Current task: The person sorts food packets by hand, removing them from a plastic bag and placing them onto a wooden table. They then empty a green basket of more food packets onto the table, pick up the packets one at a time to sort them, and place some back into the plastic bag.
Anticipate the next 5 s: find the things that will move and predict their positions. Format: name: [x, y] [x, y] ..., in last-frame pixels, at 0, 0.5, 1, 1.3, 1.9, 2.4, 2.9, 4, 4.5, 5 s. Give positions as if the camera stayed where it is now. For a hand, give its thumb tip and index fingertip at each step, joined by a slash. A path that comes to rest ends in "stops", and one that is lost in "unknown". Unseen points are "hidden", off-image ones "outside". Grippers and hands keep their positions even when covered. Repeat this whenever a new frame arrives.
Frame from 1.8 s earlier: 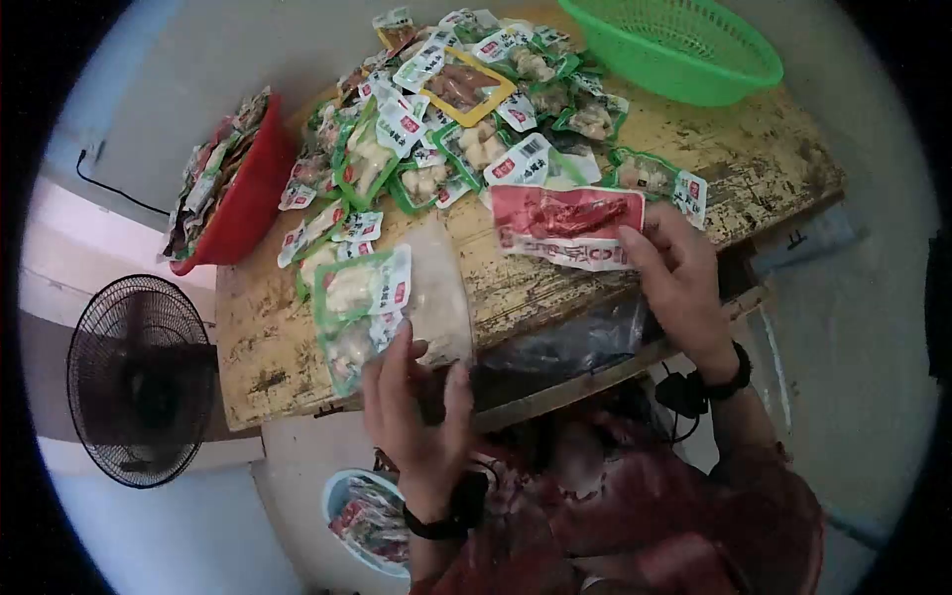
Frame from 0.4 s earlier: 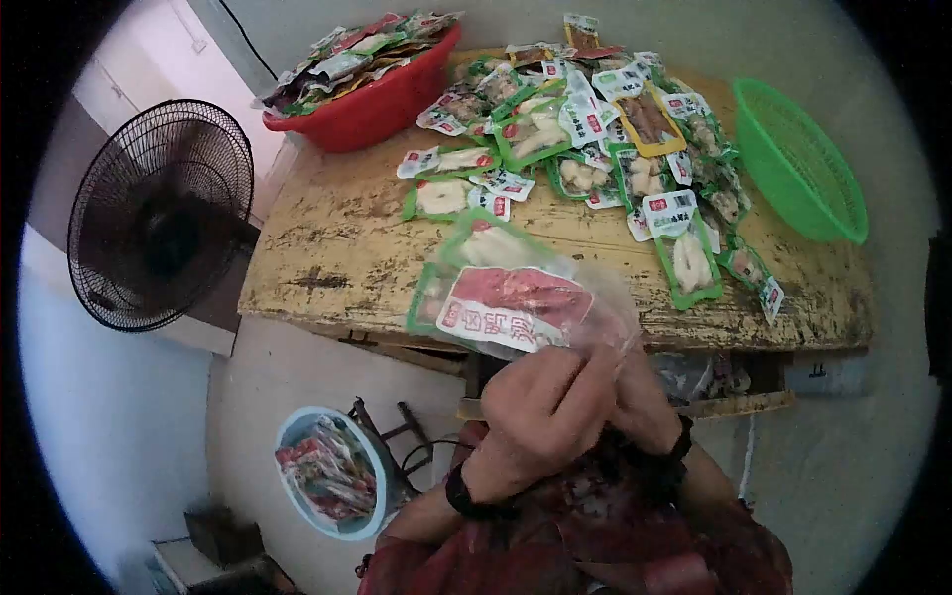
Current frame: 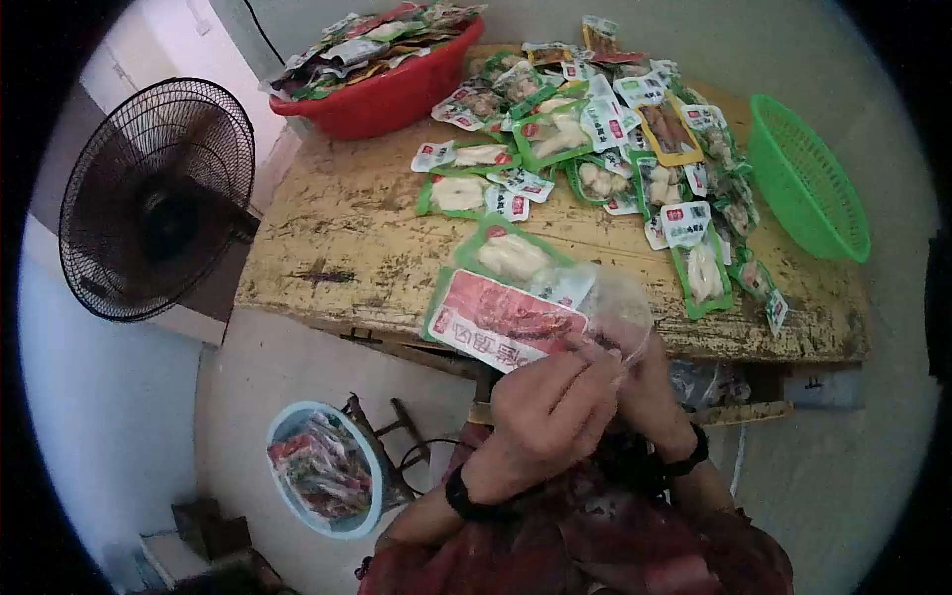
clear zip bag with food packets: [533, 297] [528, 291] [531, 283] [537, 276] [534, 273] [530, 278] [519, 276] [528, 283] [542, 278] [535, 281]
red and white food packet: [506, 324] [483, 309] [493, 298] [497, 289] [503, 292] [494, 290] [482, 293] [496, 297] [517, 299] [509, 298]
dark blue and white food packet: hidden hidden hidden hidden hidden hidden hidden [744, 160] [886, 302] [836, 298]
yellow-edged food packet: [662, 120] [662, 120] [662, 120] [662, 120] [670, 116] [757, 158] [760, 167] stops
green packet with barcode label: [698, 260] [698, 260] [698, 260] [701, 242] [728, 289] stops
left hand: [611, 381]/[616, 355] [602, 336]/[606, 317] [574, 305]/[573, 290] [585, 300]/[581, 290] [596, 305]/[594, 298] [595, 310]/[594, 299] [593, 310]/[590, 300] [604, 321]/[597, 304] [607, 320]/[599, 304] [598, 320]/[595, 303]
right hand: [581, 350]/[573, 337] [565, 319]/[561, 303] [656, 328]/[648, 308] [700, 311]/[700, 290] [651, 196]/[636, 160] [729, 213]/[729, 178] [657, 132]/[660, 117] [810, 193]/[800, 209] [892, 357]/[891, 343] [840, 326]/[825, 329]

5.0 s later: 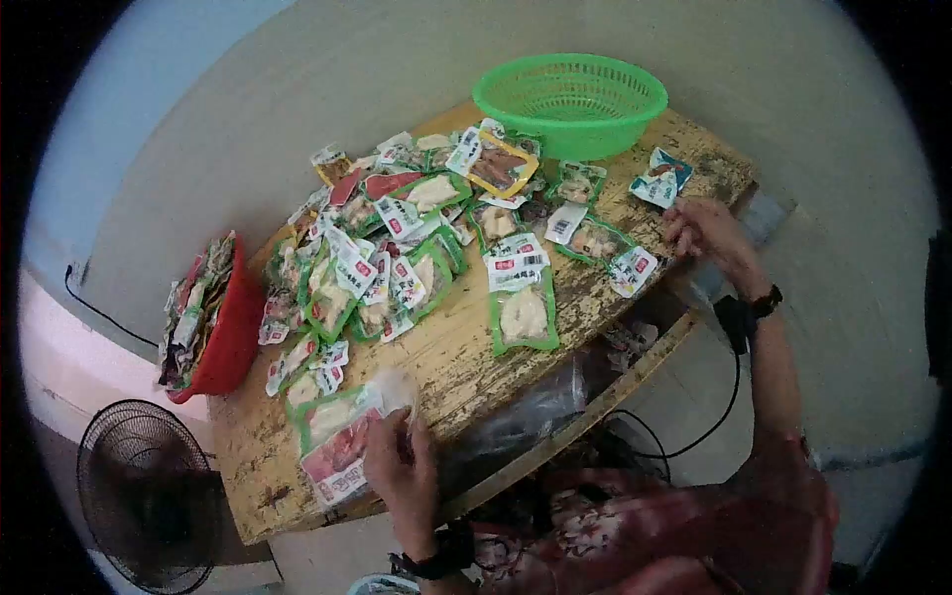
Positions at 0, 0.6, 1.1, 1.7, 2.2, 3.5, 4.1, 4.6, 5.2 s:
light blue food packet: hidden hidden hidden [470, 188] [660, 172] [649, 194] stops
green chicken feet packet: [336, 290] [336, 290] [336, 290] [336, 290] [336, 290] [344, 251] [339, 275] [331, 289] [320, 307]
right hand: [679, 200]/[669, 217] [468, 239]/[469, 242] [433, 238]/[418, 219] [500, 154]/[501, 138] [695, 152]/[699, 136] [415, 260]/[393, 234] [355, 257]/[352, 244] [323, 316]/[304, 313] [346, 229]/[334, 212]

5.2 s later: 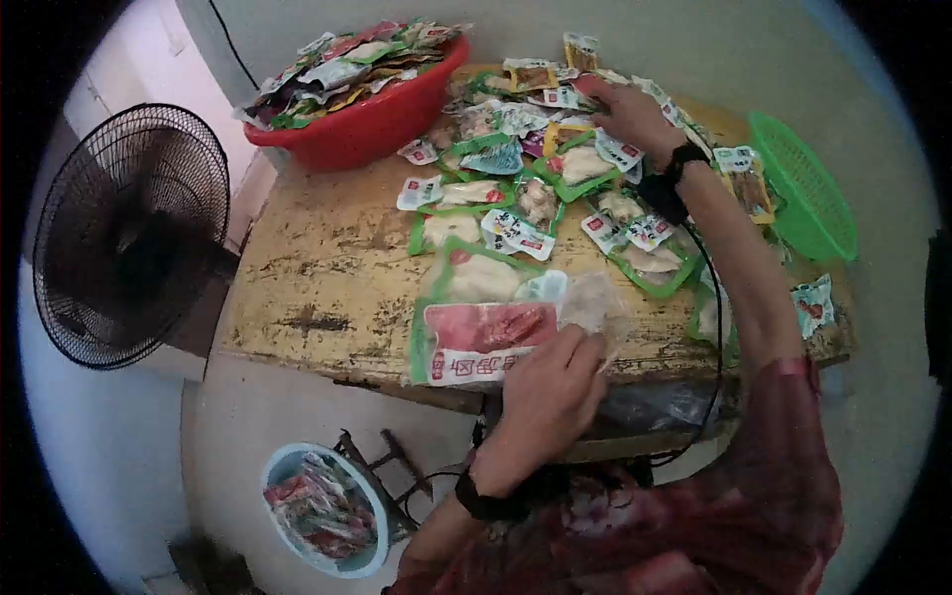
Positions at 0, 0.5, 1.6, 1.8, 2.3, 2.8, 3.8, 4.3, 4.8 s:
clear zip bag with food packets: [513, 315] [521, 317] [543, 336] [547, 335] [550, 333] [548, 332] [585, 340] [574, 348] [576, 317]
red and white food packet: [488, 341] [489, 342] [512, 356] [514, 353] [520, 351] [516, 352] [547, 366] [516, 373] [531, 364]
green chicken feet packet: [589, 161] [589, 161] [623, 172] [672, 150] [688, 199] stops
green packet with white and yellow label: hidden hidden hidden hidden hidden [705, 249] [658, 360] [551, 315] [535, 287]
left hand: [599, 373]/[603, 344] [604, 372]/[606, 345] [617, 386]/[616, 366] [615, 384]/[614, 362] [614, 374]/[615, 343] [614, 375]/[611, 345] [631, 358]/[633, 351] [666, 390]/[677, 370] [588, 347]/[581, 311]
right hand: [595, 119]/[591, 96] [599, 132]/[586, 107] [665, 147]/[668, 142] [721, 150]/[722, 145] [671, 258]/[670, 223] [704, 243]/[695, 231] [686, 399]/[689, 390] [603, 360]/[596, 327] [592, 309]/[572, 281]

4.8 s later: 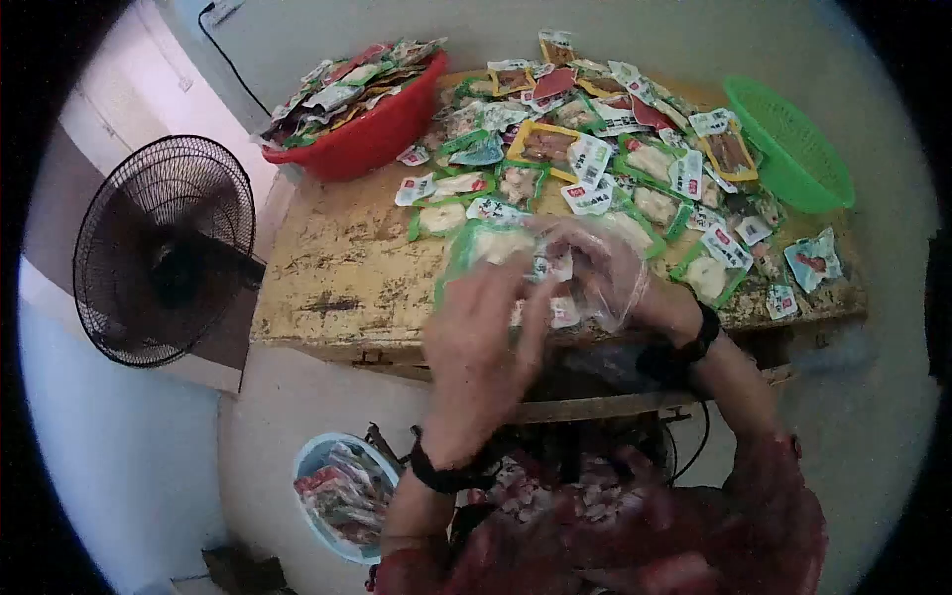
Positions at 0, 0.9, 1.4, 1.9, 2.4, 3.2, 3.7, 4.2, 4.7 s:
clear zip bag with food packets: [538, 271] [513, 261] [430, 189] [455, 213] [469, 223] [497, 212] [515, 203] [506, 195] [510, 173]
red and white food packet: [492, 308] [519, 302] [474, 212] [501, 229] [519, 241] [542, 233] [569, 245] [561, 243] [571, 222]
green packet with white and yellow label: [509, 253] [466, 258] [390, 237] [437, 273] [463, 281] [493, 271] [511, 274] [505, 270] [514, 256]
left hand: [540, 289]/[526, 255] [473, 285]/[469, 240] [424, 263]/[405, 230] [465, 296]/[441, 260] [448, 253]/[436, 236] [372, 178]/[373, 156] [373, 181]/[374, 165] [385, 188]/[381, 163] [360, 160]/[350, 122]
right hand: [565, 269]/[540, 244] [515, 259]/[478, 252] [537, 254]/[525, 169] [539, 272]/[515, 219] [537, 232]/[525, 204] [583, 153]/[547, 129] [615, 135]/[611, 124] [616, 87]/[594, 45] [602, 70]/[579, 76]

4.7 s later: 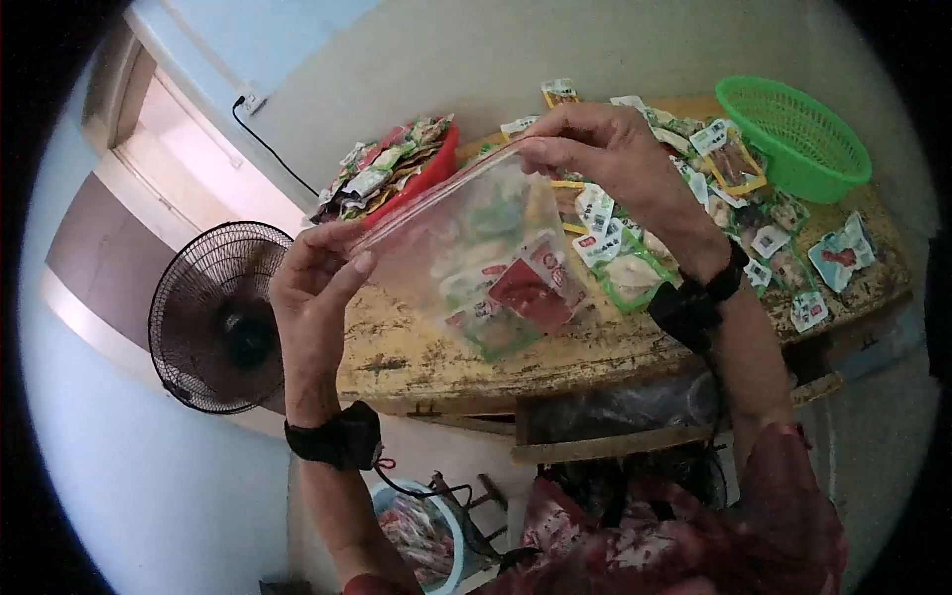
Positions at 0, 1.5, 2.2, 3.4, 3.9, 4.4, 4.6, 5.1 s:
clear zip bag with food packets: [479, 253] [495, 258] [494, 261] [471, 261] [447, 238] [462, 250] [456, 251] [465, 250]
red and white food packet: [537, 284] [546, 290] [543, 292] [505, 273] [501, 256] [506, 267] [511, 270] [518, 270]
green packet with white and yellow label: [491, 320] [500, 322] [498, 325] [450, 311] [453, 310] [464, 311] [456, 315] [476, 311]
left hand: [367, 259]/[357, 230] [390, 246]/[386, 242] [370, 279]/[371, 274] [459, 319]/[442, 297] [471, 327]/[448, 307] [488, 317]/[461, 292] [480, 315]/[456, 293] [434, 289]/[430, 282]
right hand: [532, 145]/[524, 152] [532, 157]/[533, 158] [530, 156]/[529, 160] [515, 188]/[526, 162] [508, 274]/[500, 237] [514, 268]/[517, 254] [515, 281]/[518, 263] [508, 228]/[503, 226]

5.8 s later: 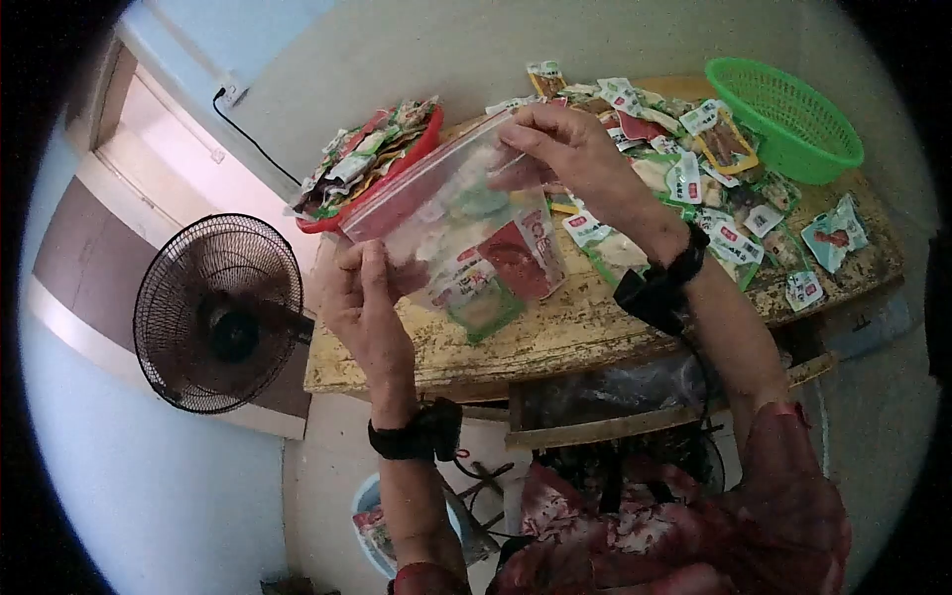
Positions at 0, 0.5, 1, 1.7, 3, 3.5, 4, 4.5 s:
clear zip bag with food packets: [464, 226] [472, 233] [490, 270] [514, 274] [385, 524] [382, 520] [382, 520] hidden
red and white food packet: [521, 253] [527, 258] [527, 260] [527, 257] [376, 515] [376, 516] [376, 516] hidden
green packet with white and yellow label: [473, 293] [479, 296] [481, 302] [493, 315] [399, 531] hidden hidden hidden
left hand: [365, 249]/[377, 244] [376, 235]/[379, 236] [415, 255]/[409, 225] [508, 281]/[491, 219] [371, 531]/[374, 534] [425, 498]/[422, 499] [423, 518]/[406, 518] [423, 444]/[415, 424]
right hand: [509, 130]/[498, 144] [511, 136]/[510, 144] [535, 204]/[518, 208] [546, 222]/[532, 233] [539, 232]/[529, 230] [538, 232]/[536, 235] [532, 242]/[524, 244] [517, 154]/[502, 155]

